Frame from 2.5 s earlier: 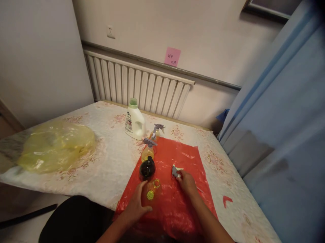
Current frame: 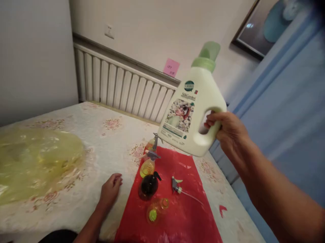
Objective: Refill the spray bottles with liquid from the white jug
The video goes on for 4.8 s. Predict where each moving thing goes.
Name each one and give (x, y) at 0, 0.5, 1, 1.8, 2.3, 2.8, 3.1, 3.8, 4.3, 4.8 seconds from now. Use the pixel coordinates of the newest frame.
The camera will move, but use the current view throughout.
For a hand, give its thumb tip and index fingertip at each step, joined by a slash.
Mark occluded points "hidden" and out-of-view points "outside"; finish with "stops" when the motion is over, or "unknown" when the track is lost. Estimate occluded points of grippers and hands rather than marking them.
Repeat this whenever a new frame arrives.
white detergent jug: (192, 111) (232, 197) (206, 214) (194, 215) (189, 216) (189, 216) (189, 216) (189, 216) (198, 218) (198, 217)
translucent green jug cap: (207, 57) (255, 161) (225, 184) (213, 193) (215, 194) (215, 194) (215, 194) (215, 194) (211, 194) (212, 195)
grey and white spray head with tube: (176, 185) (176, 185) (176, 185) (176, 185) (176, 185) (171, 177) (167, 173) stops
left hand: (120, 178)/(121, 176) (120, 197)/(121, 194) (124, 198)/(124, 199) (128, 198)/(126, 199) (129, 199)/(126, 199) (128, 200)/(125, 199) (128, 200)/(125, 199) (132, 203)/(132, 200) (218, 213)/(205, 183) (217, 205)/(210, 185)
right hand: (209, 118)/(213, 115) (251, 208)/(250, 197) (223, 221)/(219, 209) (220, 224)/(209, 204) unknown

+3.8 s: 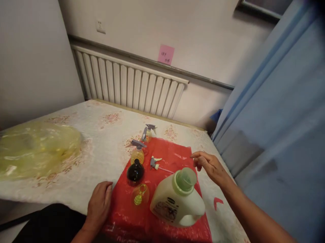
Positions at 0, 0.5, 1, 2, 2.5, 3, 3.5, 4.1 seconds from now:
white detergent jug: (176, 202) (183, 206) (183, 205) (183, 206) (183, 206) (183, 204) (182, 202) (181, 201)
translucent green jug cap: (185, 180) (182, 181) (183, 182) (184, 181) (184, 180) (191, 172) (200, 169) (201, 170)
left hand: (112, 186)/(114, 184) (189, 200)/(178, 170) (188, 192)/(182, 172) (190, 195)/(182, 173) (189, 195)/(181, 174) (188, 195)/(181, 171) (187, 194)/(183, 173) (185, 195)/(178, 170)
right hand: (196, 156)/(189, 158) (174, 179)/(186, 174) (176, 180)/(183, 177) (186, 186)/(175, 179) (193, 179)/(177, 178) (192, 169)/(187, 162) (208, 163)/(198, 158) (211, 166)/(202, 163)

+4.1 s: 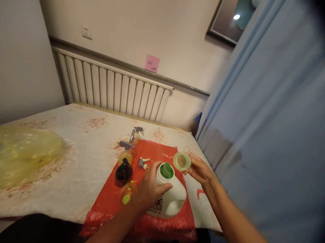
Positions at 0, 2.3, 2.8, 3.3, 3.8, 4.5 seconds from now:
translucent green jug cap: (182, 161) (152, 175) stops
left hand: (168, 183)/(162, 163) (127, 207)/(123, 185) (129, 205)/(125, 184) (132, 194)/(132, 181) (130, 205)/(128, 183) (130, 208)/(129, 184)
right hand: (188, 157)/(182, 156) (173, 174)/(172, 173) (182, 198)/(177, 189) (173, 200)/(173, 193) (174, 200)/(174, 194) (176, 190)/(174, 182)

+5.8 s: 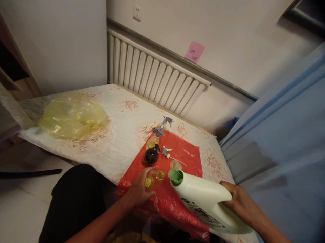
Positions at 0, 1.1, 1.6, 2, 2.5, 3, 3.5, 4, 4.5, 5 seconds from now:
right hand: (218, 197)/(222, 200) (221, 198)/(225, 203) (222, 198)/(224, 202) (223, 196)/(223, 200) (222, 195)/(222, 199) (223, 195)/(222, 199) (221, 194)/(219, 198) stops

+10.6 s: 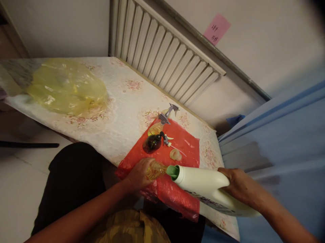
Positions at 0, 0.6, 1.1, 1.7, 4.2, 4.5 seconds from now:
white detergent jug: (209, 188) (206, 189) (205, 174) (178, 159) (175, 158) (175, 158)
clear yellow spray bottle body: (155, 170) (155, 170) (153, 171) (151, 179) hidden hidden
grey and white spray head with tube: (168, 140) (168, 140) (168, 140) (168, 140) (185, 138) (215, 143)
left hand: (153, 177)/(155, 160) (154, 178)/(154, 160) (152, 180)/(153, 160) (149, 191)/(154, 168) unknown
right hand: (221, 184)/(221, 188) (217, 186)/(219, 189) (218, 178)/(217, 170) (190, 167)/(190, 161) (183, 142)/(183, 142) (212, 148)/(208, 147)

